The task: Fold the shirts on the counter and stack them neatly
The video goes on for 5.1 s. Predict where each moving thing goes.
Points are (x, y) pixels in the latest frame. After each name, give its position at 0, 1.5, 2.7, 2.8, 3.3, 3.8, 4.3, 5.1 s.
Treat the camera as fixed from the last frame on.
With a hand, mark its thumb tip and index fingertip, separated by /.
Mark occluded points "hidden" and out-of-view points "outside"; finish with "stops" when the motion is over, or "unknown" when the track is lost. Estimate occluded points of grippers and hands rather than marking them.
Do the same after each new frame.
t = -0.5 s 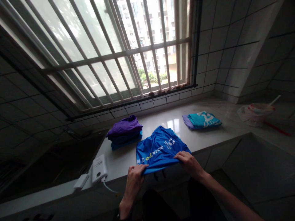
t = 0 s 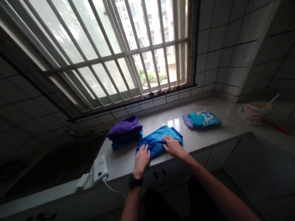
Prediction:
royal blue printed T-shirt: (159, 141) (163, 141) (122, 126) (123, 125) (122, 125) stops
teal T-shirt with white print: (204, 119) (204, 119) (204, 119) (204, 119) (204, 119) (204, 119) (204, 119) (164, 123)
left hand: (147, 148)/(147, 141) (157, 143)/(153, 139) (120, 130)/(117, 131) (120, 129)/(115, 129) (134, 128)/(132, 123) (158, 149)/(157, 149) (162, 152)/(162, 150) (159, 149)/(158, 142)
right hand: (165, 143)/(161, 137) (173, 141)/(171, 140) (172, 142)/(171, 140) (172, 142)/(170, 140) (172, 142)/(170, 140) (172, 141)/(170, 140) (181, 127)/(178, 125) (171, 110)/(173, 113)

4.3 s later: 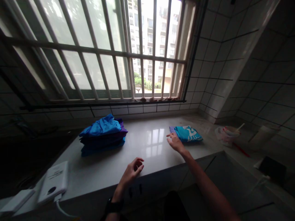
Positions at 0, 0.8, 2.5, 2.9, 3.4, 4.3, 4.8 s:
teal T-shirt with white print: (188, 133) (152, 133) (153, 150) (151, 158) (148, 155) (149, 164) (149, 175)
left hand: (144, 166)/(144, 164) (142, 161)/(141, 154) (142, 161)/(141, 164) (138, 160)/(136, 164) (137, 158)/(136, 156) (134, 157)/(136, 160) (131, 157)/(134, 159)
right hand: (167, 139)/(165, 137) (162, 121)/(163, 124) (166, 135)/(167, 137) (155, 158)/(153, 150) (152, 148)/(152, 147) (157, 149)/(157, 139) (158, 150)/(160, 150)

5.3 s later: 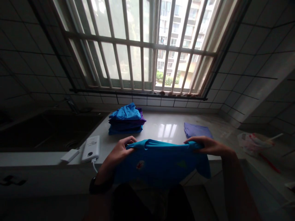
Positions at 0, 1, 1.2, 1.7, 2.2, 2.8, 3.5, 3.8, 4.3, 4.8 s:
teal T-shirt with white print: (164, 163) (157, 155) (155, 155) (155, 154) (159, 154) (158, 154) (154, 153) (153, 153) (155, 153) (158, 153)
left hand: (139, 146)/(137, 146) (144, 149)/(144, 142) (142, 145)/(144, 139) (124, 141)/(127, 141) (149, 146)/(148, 139) (149, 146)/(148, 139) (149, 146)/(148, 139) (131, 142)/(132, 137) (131, 132)/(132, 134) (148, 147)/(149, 142)
right hand: (196, 152)/(187, 140) (175, 143)/(176, 137) (163, 146)/(164, 139) (170, 146)/(171, 139) (170, 143)/(170, 137) (201, 145)/(201, 147) (168, 147)/(168, 140) unknown

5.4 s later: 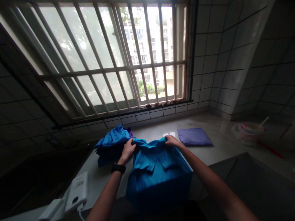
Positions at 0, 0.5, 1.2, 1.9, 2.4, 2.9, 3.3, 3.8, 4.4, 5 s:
teal T-shirt with white print: (157, 169) (154, 166) (155, 162) (157, 168) (158, 169) (157, 167) (156, 164) (158, 167) (157, 162) (156, 160)
left hand: (137, 144)/(136, 143) (129, 165)/(127, 163) (127, 144)/(127, 142) (122, 185)/(126, 184) (138, 175)/(140, 166) (137, 172)/(138, 164) (139, 177)/(138, 167) (138, 172)/(139, 163) (144, 177)/(143, 168) (153, 188)/(144, 177)
right hand: (165, 145)/(163, 143) (174, 153)/(175, 153) (175, 137)/(175, 137) (190, 170)/(185, 169) (181, 167)/(183, 157) (176, 156)/(179, 149) (168, 158)/(167, 149) (178, 173)/(177, 163) (165, 161)/(163, 152) (171, 162)/(166, 158)

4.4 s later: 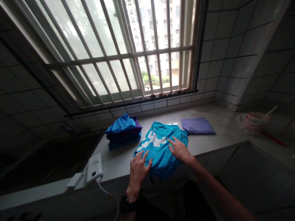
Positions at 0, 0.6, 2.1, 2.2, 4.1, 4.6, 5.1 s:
teal T-shirt with white print: (161, 147) (160, 146) (158, 149) (158, 149) (124, 125) (123, 123) (122, 124)
left hand: (150, 159)/(148, 152) (158, 168)/(149, 159) (162, 166)/(157, 163) (162, 170)/(158, 162) (123, 122)/(117, 122) (123, 123)/(120, 119) (125, 123)/(123, 123)
right hand: (168, 146)/(167, 139) (174, 147)/(169, 144) (172, 147)/(166, 146) (172, 147)/(166, 146) (171, 145)/(169, 143) stops

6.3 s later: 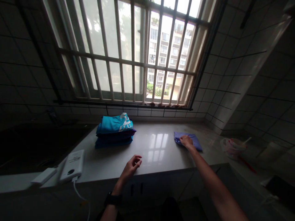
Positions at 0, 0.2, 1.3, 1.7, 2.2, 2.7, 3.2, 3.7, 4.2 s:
lavender T-shirt: (188, 141) (180, 133) (155, 150) (154, 155) (157, 158) (159, 164) (159, 174) (162, 164) (157, 169)
left hand: (142, 161)/(141, 159) (142, 161)/(141, 159) (143, 162)/(143, 150) (144, 163)/(142, 151) (139, 158)/(140, 162) (133, 155)/(132, 152) (137, 158)/(136, 153) (136, 155)/(136, 158) (139, 158)/(132, 148)
right hand: (179, 133)/(179, 136) (179, 122)/(178, 125) (165, 140)/(167, 133) (158, 156)/(157, 153) (172, 140)/(172, 139) (176, 147)/(176, 141) (173, 152)/(174, 150) (172, 155)/(174, 151) (176, 149)/(176, 145)

